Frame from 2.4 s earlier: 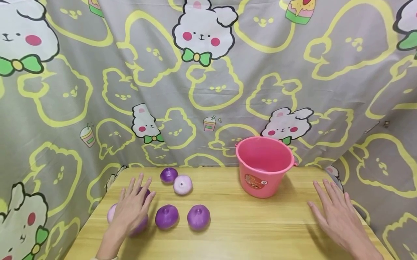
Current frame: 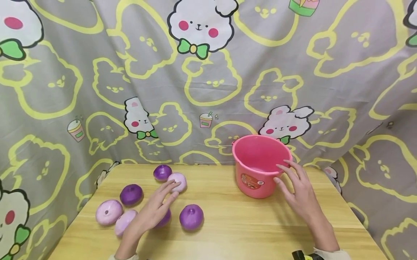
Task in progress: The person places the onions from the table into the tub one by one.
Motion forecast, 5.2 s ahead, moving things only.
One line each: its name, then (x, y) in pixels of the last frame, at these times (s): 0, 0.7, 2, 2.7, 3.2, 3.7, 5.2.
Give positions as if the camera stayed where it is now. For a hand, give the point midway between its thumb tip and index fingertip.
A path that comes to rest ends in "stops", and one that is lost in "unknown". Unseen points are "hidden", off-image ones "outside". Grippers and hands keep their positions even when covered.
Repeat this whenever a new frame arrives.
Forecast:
pink plastic bucket: (261, 165) (261, 165) (257, 167) (252, 171) (249, 178) (243, 191) (236, 199)
left hand: (177, 189) (198, 213) stops
right hand: (277, 175) (274, 177) (274, 179) (274, 183) (274, 193) (271, 209) (268, 216)

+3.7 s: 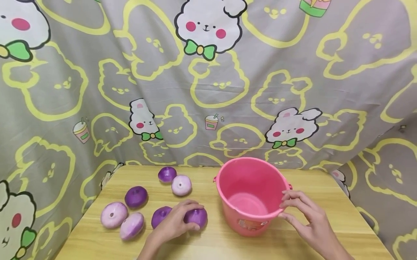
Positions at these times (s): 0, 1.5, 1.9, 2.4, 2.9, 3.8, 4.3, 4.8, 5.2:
pink plastic bucket: (251, 195) (246, 204) (245, 203) (246, 204) (243, 204) (240, 209) stops
dark purple onion: (195, 217) (196, 218) (196, 217) (196, 218) (196, 218) (195, 217) (192, 211) (190, 204) (184, 189)
left hand: (201, 219) (202, 218) (202, 218) (202, 218) (202, 218) (202, 218) (198, 213) (194, 204) (189, 190)
right hand: (281, 214) (279, 222) (280, 222) (280, 222) (280, 223) (278, 228) stops

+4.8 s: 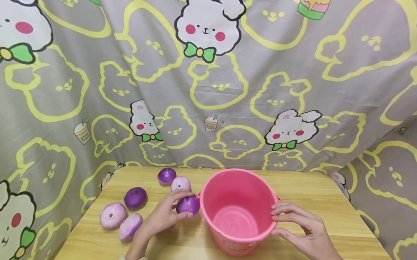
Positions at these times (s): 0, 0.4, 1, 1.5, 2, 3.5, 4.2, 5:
dark purple onion: (188, 205) (183, 191) (177, 179) (176, 173) (178, 171) (189, 174) (197, 178) (206, 182)
left hand: (193, 206) (187, 191) (180, 180) (176, 174) (179, 173) (190, 177) (198, 181) (207, 186)

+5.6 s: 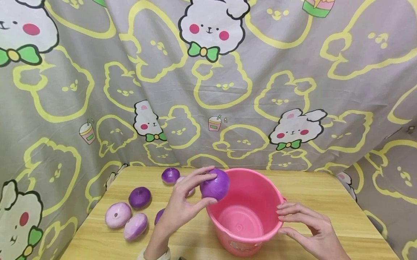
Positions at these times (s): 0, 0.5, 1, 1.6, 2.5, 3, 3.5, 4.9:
dark purple onion: (214, 185) (219, 187) (222, 191) (227, 195) (229, 201) (246, 219) stops
left hand: (217, 190) (221, 192) (224, 196) (229, 200) (231, 208) (229, 210) (219, 197) (195, 182)

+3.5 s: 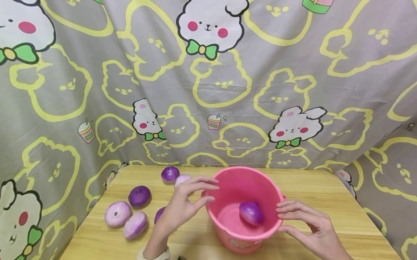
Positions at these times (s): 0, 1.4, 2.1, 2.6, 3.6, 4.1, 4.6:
left hand: (218, 196) (194, 181) (192, 177) (191, 177) (190, 182) (190, 184) (192, 185)

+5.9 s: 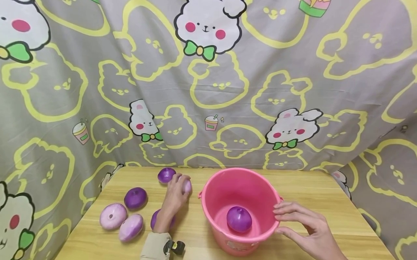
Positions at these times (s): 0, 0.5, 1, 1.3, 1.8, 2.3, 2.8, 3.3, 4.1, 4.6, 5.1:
pale purple onion: (184, 186) (183, 186) (182, 185) (181, 183) (179, 182) (177, 181) (176, 180) (174, 178) (173, 175) (172, 173) (172, 172)
left hand: (187, 188) (187, 187) (186, 186) (184, 185) (182, 183) (179, 182) (178, 180) (177, 179) (177, 176) stops

